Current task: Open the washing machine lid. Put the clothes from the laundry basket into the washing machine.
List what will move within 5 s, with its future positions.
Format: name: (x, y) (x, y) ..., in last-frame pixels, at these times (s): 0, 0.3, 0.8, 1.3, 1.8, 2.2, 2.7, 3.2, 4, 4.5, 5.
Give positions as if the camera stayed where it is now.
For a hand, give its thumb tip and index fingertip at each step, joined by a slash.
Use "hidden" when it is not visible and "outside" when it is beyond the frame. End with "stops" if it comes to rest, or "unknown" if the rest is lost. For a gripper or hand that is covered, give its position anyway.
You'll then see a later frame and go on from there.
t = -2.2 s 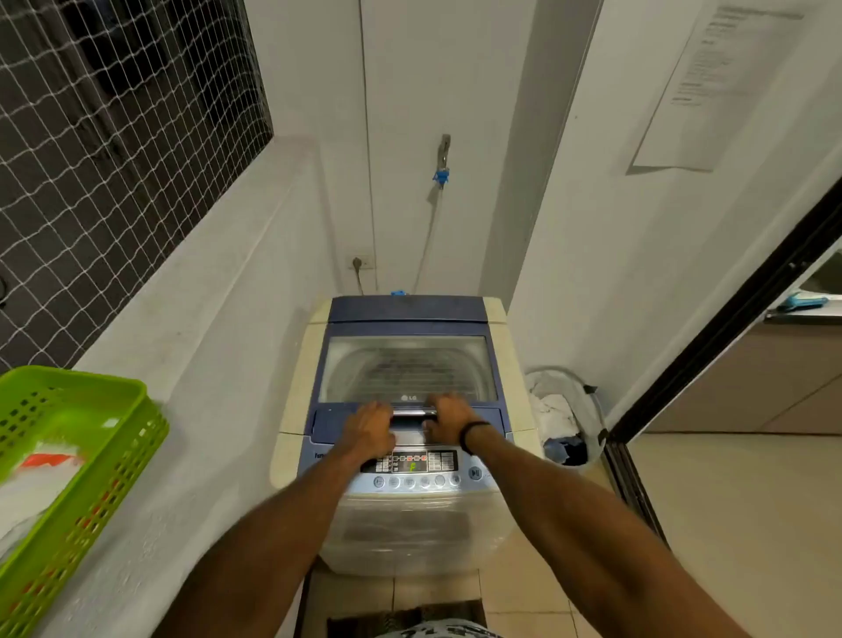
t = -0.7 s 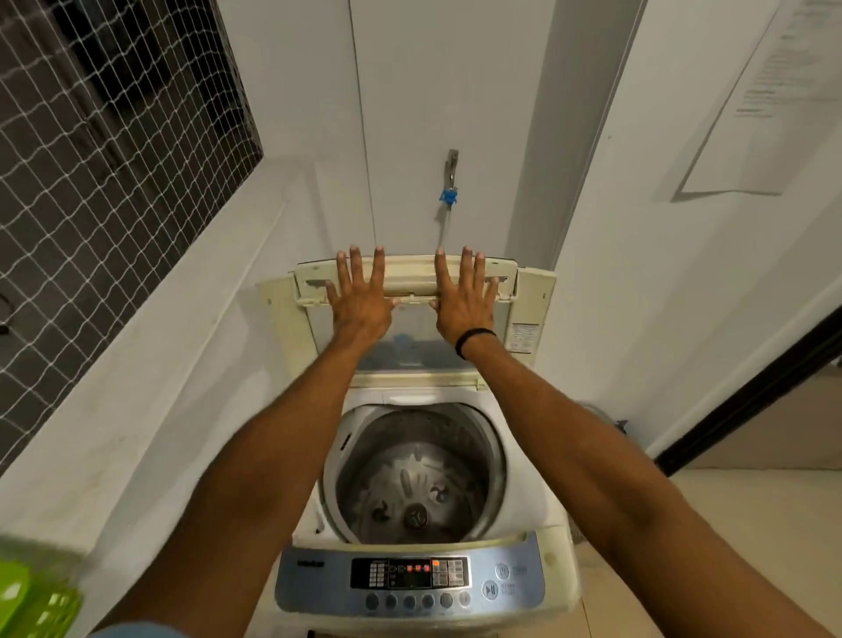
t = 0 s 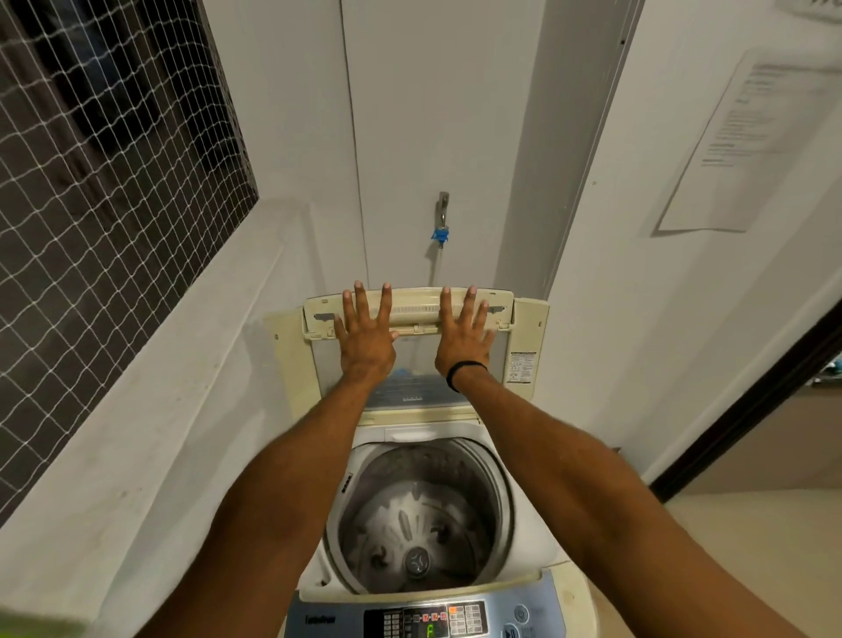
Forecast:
washing machine lid: (412, 354) (410, 360) (411, 365) (432, 350) stops
large white garment: (581, 484) (581, 484) (581, 484) (581, 484) (581, 484) (581, 484) (581, 484) (593, 457) (598, 359) (459, 379) (437, 519)
left hand: (394, 336)/(382, 287) (386, 342)/(382, 291) (381, 360)/(377, 303) (497, 452)/(492, 421) (652, 529)/(647, 517) (609, 503)/(614, 513) (559, 496)/(534, 498) (589, 444)/(595, 446) (707, 387)/(651, 358) (520, 395)/(484, 372) (451, 511)/(400, 494)
right hand: (455, 348)/(450, 290) (453, 362)/(452, 301) (462, 385)/(465, 316) (563, 467)/(566, 447) (722, 565)/(718, 577) (684, 515)/(686, 521) (604, 500)/(603, 508) (620, 487)/(620, 477) (676, 325)/(657, 320) (513, 394)/(491, 400) (484, 467)/(482, 476)

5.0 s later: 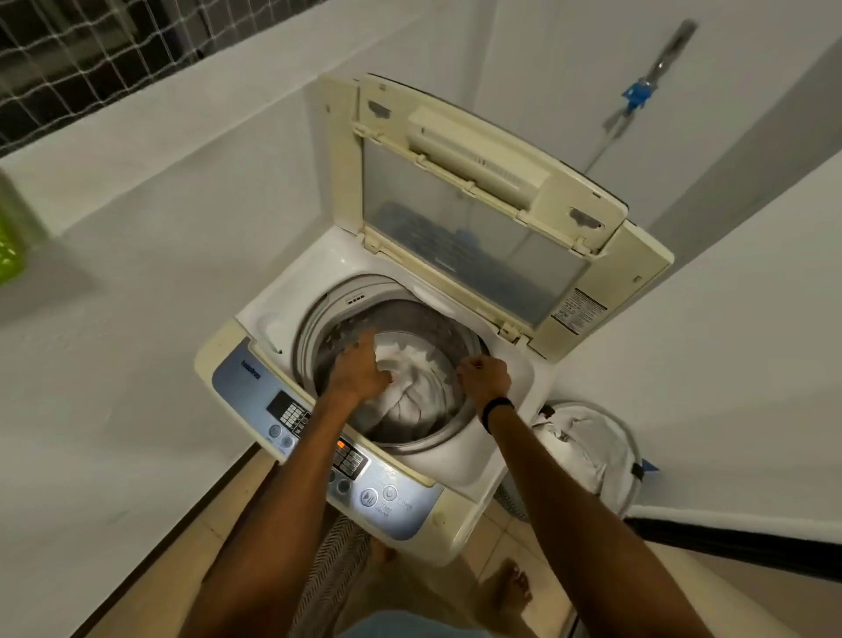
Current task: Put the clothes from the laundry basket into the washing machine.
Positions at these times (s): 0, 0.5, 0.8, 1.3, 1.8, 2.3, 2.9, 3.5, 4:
crumpled white garment: (544, 448) (544, 448) (544, 448) (540, 449) (596, 439) (611, 339) (408, 264) (378, 378) (378, 378)
left hand: (399, 379)/(372, 334) (597, 437)/(595, 426) (575, 452)/(569, 452) (543, 465)/(540, 457) (634, 461)/(597, 432) (674, 381)/(673, 330) (388, 347)/(374, 320) (473, 376)/(472, 367) (593, 456)/(588, 452)
right hand: (462, 371)/(456, 377) (605, 427)/(597, 430) (605, 459)/(602, 469) (554, 453)/(561, 444) (672, 424)/(666, 422) (677, 378)/(644, 353) (411, 309)/(424, 276) (524, 376)/(516, 376) (633, 459)/(634, 469)

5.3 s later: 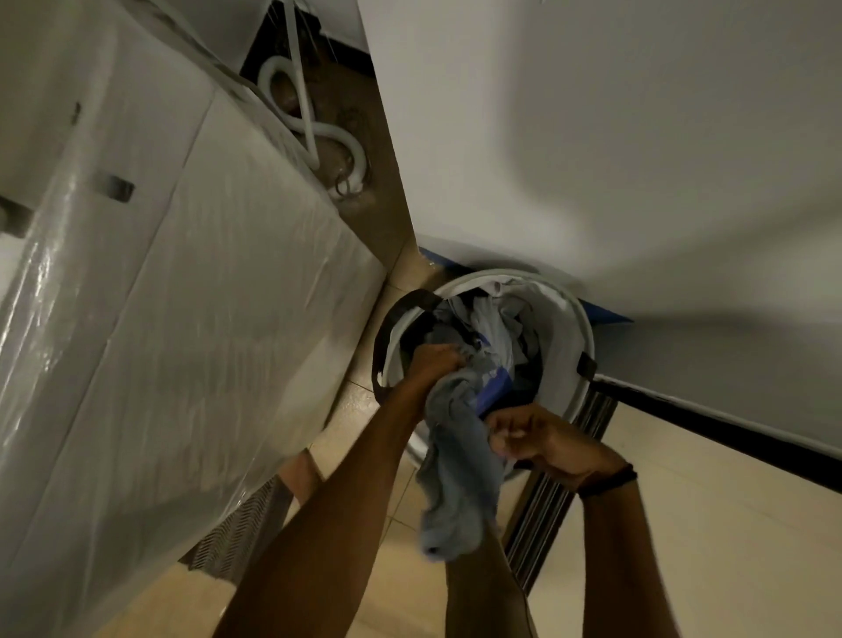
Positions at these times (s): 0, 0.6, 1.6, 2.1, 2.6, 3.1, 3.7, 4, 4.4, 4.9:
light blue jeans: (459, 454) (445, 371) (511, 422) hidden outside (69, 297) stops
blue and navy clothes bundle: (493, 388) (493, 388) (493, 388) (493, 388) (493, 388) (493, 388) (493, 388) (461, 368) (471, 379) (505, 467)
left hand: (465, 364)/(466, 357) (455, 406)/(466, 428) (299, 479)/(333, 409) unknown
right hand: (496, 427)/(485, 437) (459, 366)/(465, 385) unknown

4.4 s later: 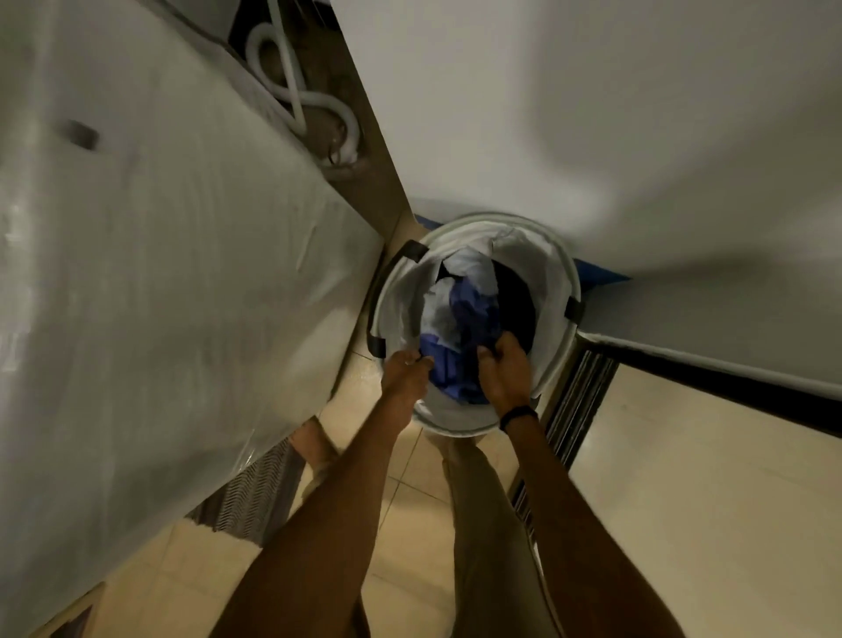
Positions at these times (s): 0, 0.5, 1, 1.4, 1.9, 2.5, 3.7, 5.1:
blue and navy clothes bundle: (460, 335) (471, 356) (443, 434) outside hidden outside stops
black garment: (516, 303) (516, 303) (516, 303) (516, 303) (516, 303) (516, 303) (478, 311) (573, 411)
left hand: (432, 361)/(429, 363) (446, 315)/(448, 328) unknown
right hand: (484, 349)/(493, 353) (517, 374)/(538, 410) (490, 487)/(607, 324) unknown

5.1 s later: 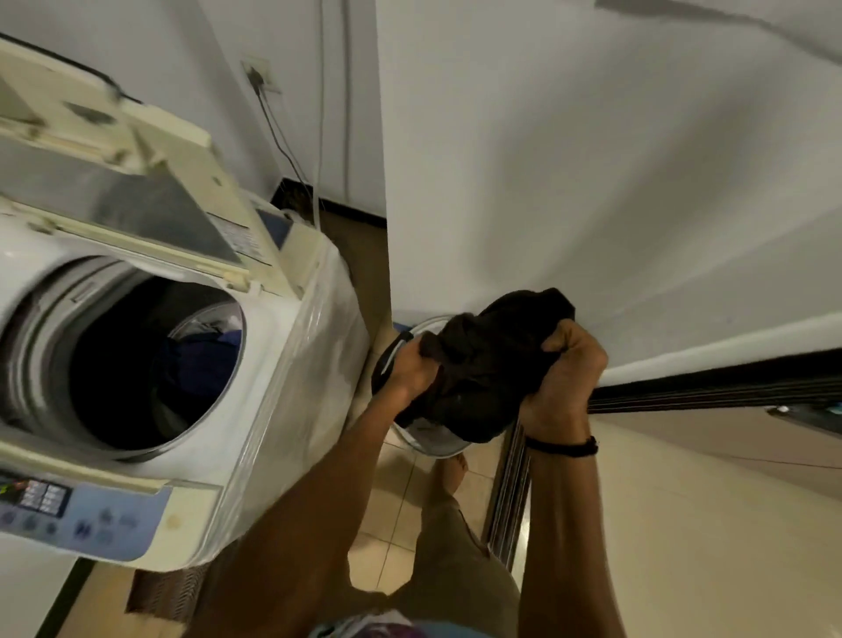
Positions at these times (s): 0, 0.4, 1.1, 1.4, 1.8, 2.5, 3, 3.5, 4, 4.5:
black garment: (493, 362) (389, 309) outside outside (15, 222) outside (101, 282) (154, 368) stops
off-white cloth: hidden (437, 411) (437, 411) (437, 411) (437, 411) (437, 411) (437, 411) (437, 411) (437, 411) (437, 394)
left hand: (440, 353)/(438, 354) (338, 246)/(374, 263) (60, 311)/(19, 259) outside outside unknown
right hand: (542, 338)/(557, 351) (375, 369)/(419, 296) unknown

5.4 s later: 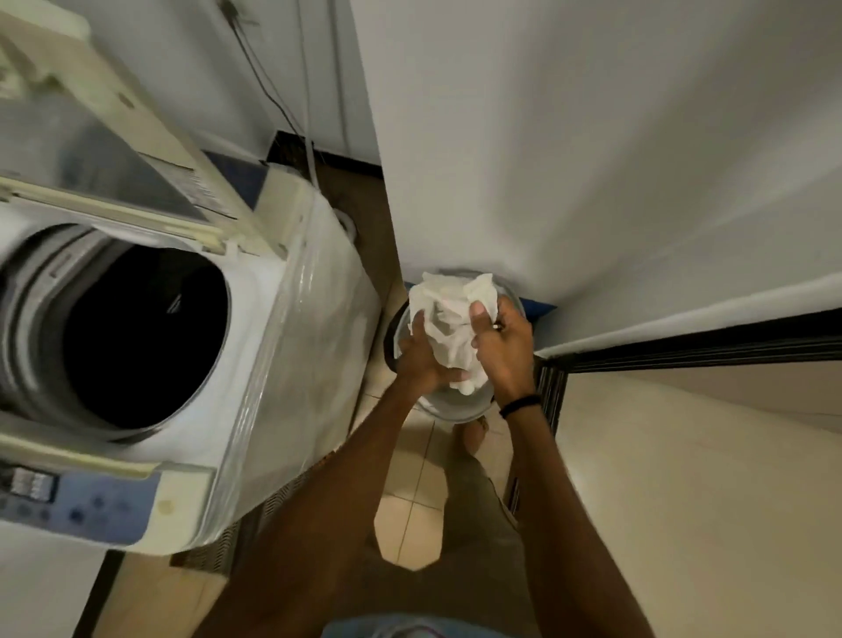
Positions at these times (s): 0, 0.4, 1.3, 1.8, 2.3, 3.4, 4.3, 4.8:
off-white cloth: (454, 322) (463, 276) (85, 253) (174, 322) (198, 356) stops
small white cloth: hidden hidden hidden hidden hidden (431, 345) (454, 320) (376, 337)
left hand: (474, 376)/(424, 312) (466, 364)/(413, 293) outside (0, 369)/outside (195, 314)/(198, 309) (433, 351)/(427, 346) (421, 358)/(412, 337) (410, 407)/(361, 325)
right hand: (478, 304)/(473, 304) (524, 202)/(525, 237) outside (102, 322)/(137, 295) (265, 298)/(258, 293) (435, 368)/(449, 352) (480, 307)/(479, 294) (323, 331)/(341, 276)

